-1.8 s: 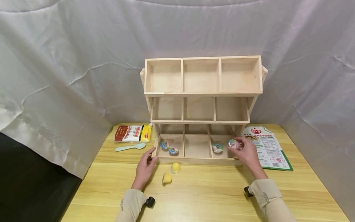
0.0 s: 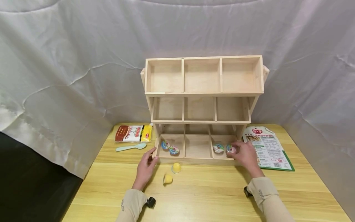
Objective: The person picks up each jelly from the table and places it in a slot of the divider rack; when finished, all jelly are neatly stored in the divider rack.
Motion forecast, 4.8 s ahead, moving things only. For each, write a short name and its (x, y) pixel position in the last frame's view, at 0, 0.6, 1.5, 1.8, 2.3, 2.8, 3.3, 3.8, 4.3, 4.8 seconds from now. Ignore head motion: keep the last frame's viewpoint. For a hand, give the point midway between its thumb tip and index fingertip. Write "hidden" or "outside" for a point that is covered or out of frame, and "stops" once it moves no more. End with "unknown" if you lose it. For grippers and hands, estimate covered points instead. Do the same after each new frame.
right hand: (231, 149) (230, 150) (230, 149) (230, 149) (231, 149) (224, 143) (185, 159) (171, 171) (175, 169) (179, 169)

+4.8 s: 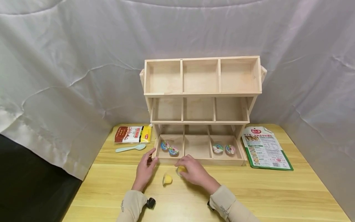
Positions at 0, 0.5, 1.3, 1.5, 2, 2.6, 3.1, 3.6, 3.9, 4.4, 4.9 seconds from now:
yellow jelly cup: (181, 170) (181, 174) (182, 162) (184, 160) (186, 159) (186, 162) (188, 162) (191, 156) stops
right hand: (178, 169) (180, 173) (180, 162) (182, 159) (183, 158) (184, 161) (186, 162) (189, 156) stops

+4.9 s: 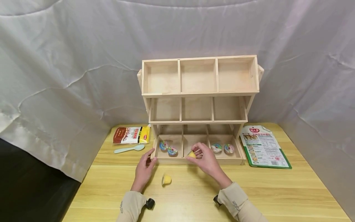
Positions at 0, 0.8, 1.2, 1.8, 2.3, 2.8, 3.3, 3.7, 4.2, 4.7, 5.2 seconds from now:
yellow jelly cup: (192, 155) (192, 152) (190, 151) (192, 149) (203, 141) (213, 135) (211, 138) (199, 142) (194, 144) stops
right hand: (190, 155) (191, 152) (190, 152) (192, 149) (203, 141) (213, 134) (210, 137) (198, 141) (192, 144) stops

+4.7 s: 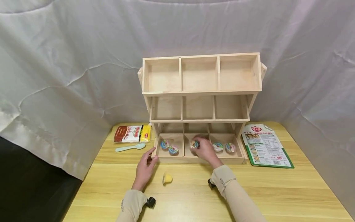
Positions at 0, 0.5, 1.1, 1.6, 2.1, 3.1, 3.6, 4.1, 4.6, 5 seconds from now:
right hand: (192, 144) (192, 145) (192, 144) (190, 143) (180, 156) (177, 170) (178, 171) (167, 177) (163, 177) (163, 176)

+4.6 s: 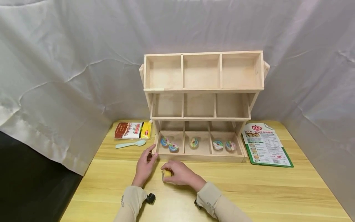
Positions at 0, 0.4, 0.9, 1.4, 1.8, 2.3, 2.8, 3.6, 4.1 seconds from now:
yellow jelly cup: (166, 174) (167, 173) (169, 169) (176, 159) (184, 154) (196, 148) (206, 144) stops
right hand: (163, 174) (163, 173) (167, 167) (175, 159) (183, 155) (195, 149) (204, 144) stops

